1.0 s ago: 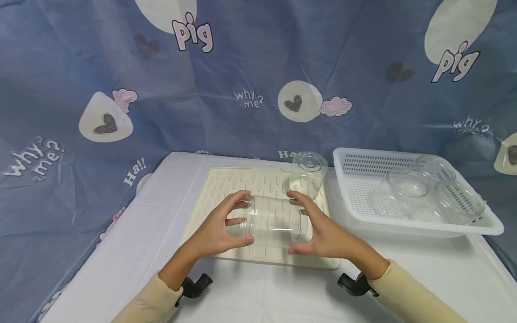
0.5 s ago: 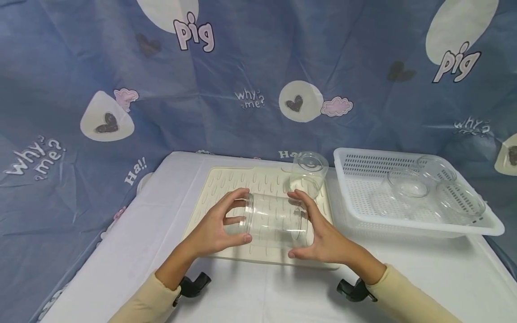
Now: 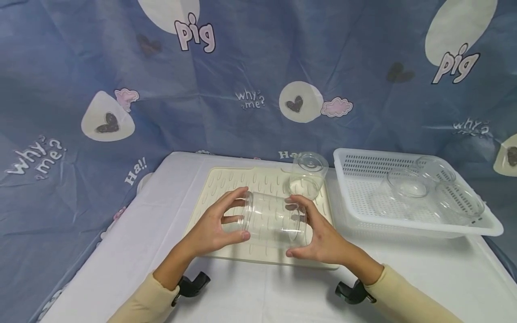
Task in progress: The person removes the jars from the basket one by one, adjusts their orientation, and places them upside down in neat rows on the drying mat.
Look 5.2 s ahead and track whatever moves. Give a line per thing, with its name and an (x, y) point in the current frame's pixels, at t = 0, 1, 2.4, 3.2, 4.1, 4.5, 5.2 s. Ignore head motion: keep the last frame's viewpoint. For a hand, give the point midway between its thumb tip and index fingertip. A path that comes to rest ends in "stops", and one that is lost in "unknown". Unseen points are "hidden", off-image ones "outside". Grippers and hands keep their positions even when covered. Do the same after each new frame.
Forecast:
clear plastic jar: (275, 218) (319, 200) (300, 178) (266, 173) (239, 168) (232, 163) (226, 168)
left hand: (245, 211) (206, 231) (205, 239) unknown
right hand: (282, 225) (333, 203) (310, 173) (262, 168) (235, 155) (228, 151) (222, 156)

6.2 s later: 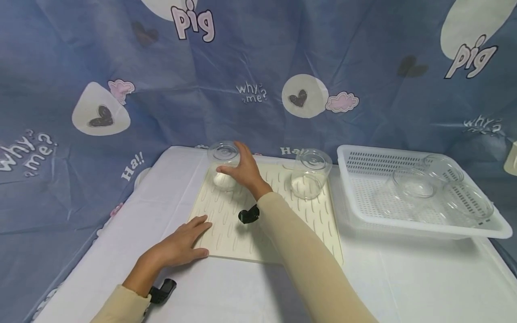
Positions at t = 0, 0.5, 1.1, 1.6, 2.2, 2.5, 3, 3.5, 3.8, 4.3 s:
right hand: (221, 154) (216, 150) (251, 171) (328, 181) (395, 178) (402, 181) (399, 183) stops

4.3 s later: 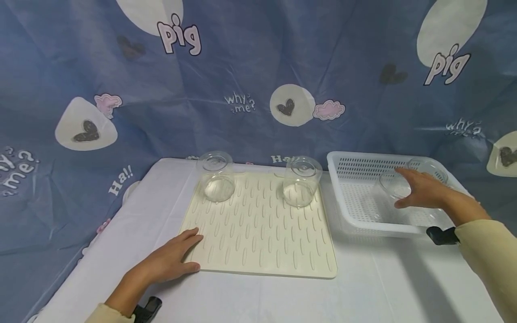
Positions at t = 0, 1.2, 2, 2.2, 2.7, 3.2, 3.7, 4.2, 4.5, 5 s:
clear plastic jar: (392, 193) (416, 177) (422, 181) (423, 181) (415, 185) (375, 198) (342, 207) (288, 223) (281, 223) (285, 220)
right hand: (389, 189) (419, 166) (428, 170) (430, 169) (415, 174) (373, 193) (339, 202) (285, 221) (276, 222) (278, 219)

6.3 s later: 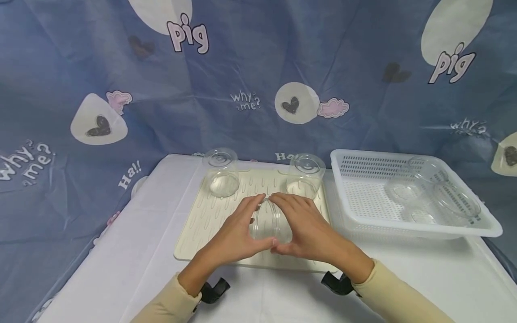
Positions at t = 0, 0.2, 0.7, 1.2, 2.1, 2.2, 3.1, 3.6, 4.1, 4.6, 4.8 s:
clear plastic jar: (271, 221) (271, 221) (274, 222) (279, 220) (280, 218) (281, 218) (287, 205) (295, 191) (288, 182) (276, 172) (272, 170)
left hand: (267, 217) (264, 217) (255, 218) (250, 213) (247, 210) (249, 209) (231, 216) (201, 235) (203, 243) (203, 244) unknown
right hand: (265, 224) (267, 224) (280, 223) (289, 219) (293, 221) (295, 220) (299, 205) (303, 188) (290, 175) (270, 164) (266, 163)

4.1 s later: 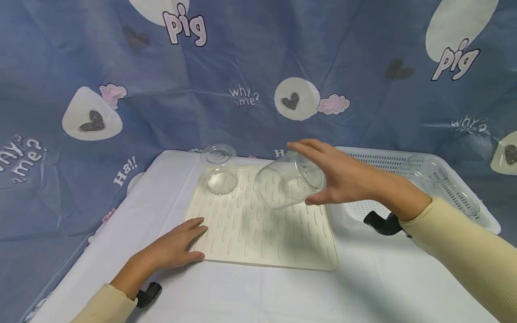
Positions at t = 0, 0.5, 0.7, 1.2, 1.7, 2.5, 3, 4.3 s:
clear plastic jar: (289, 180) (276, 170) (272, 168) (265, 170) (261, 172) stops
right hand: (292, 173) (270, 162) (266, 161) (258, 160) (253, 163) (252, 160) (247, 161) (246, 159)

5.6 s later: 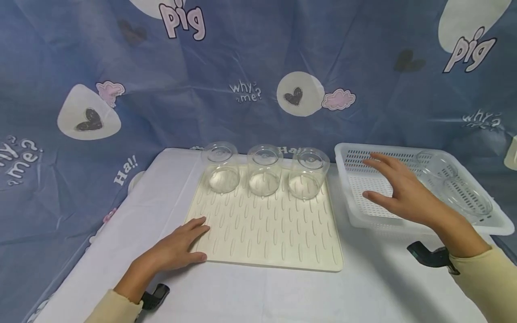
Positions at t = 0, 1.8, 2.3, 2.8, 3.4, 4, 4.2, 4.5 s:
clear plastic jar: (427, 171) (422, 176) (421, 176) (420, 175) (423, 169) (435, 157) (431, 155) (422, 155)
right hand: (356, 179) (428, 166) unknown

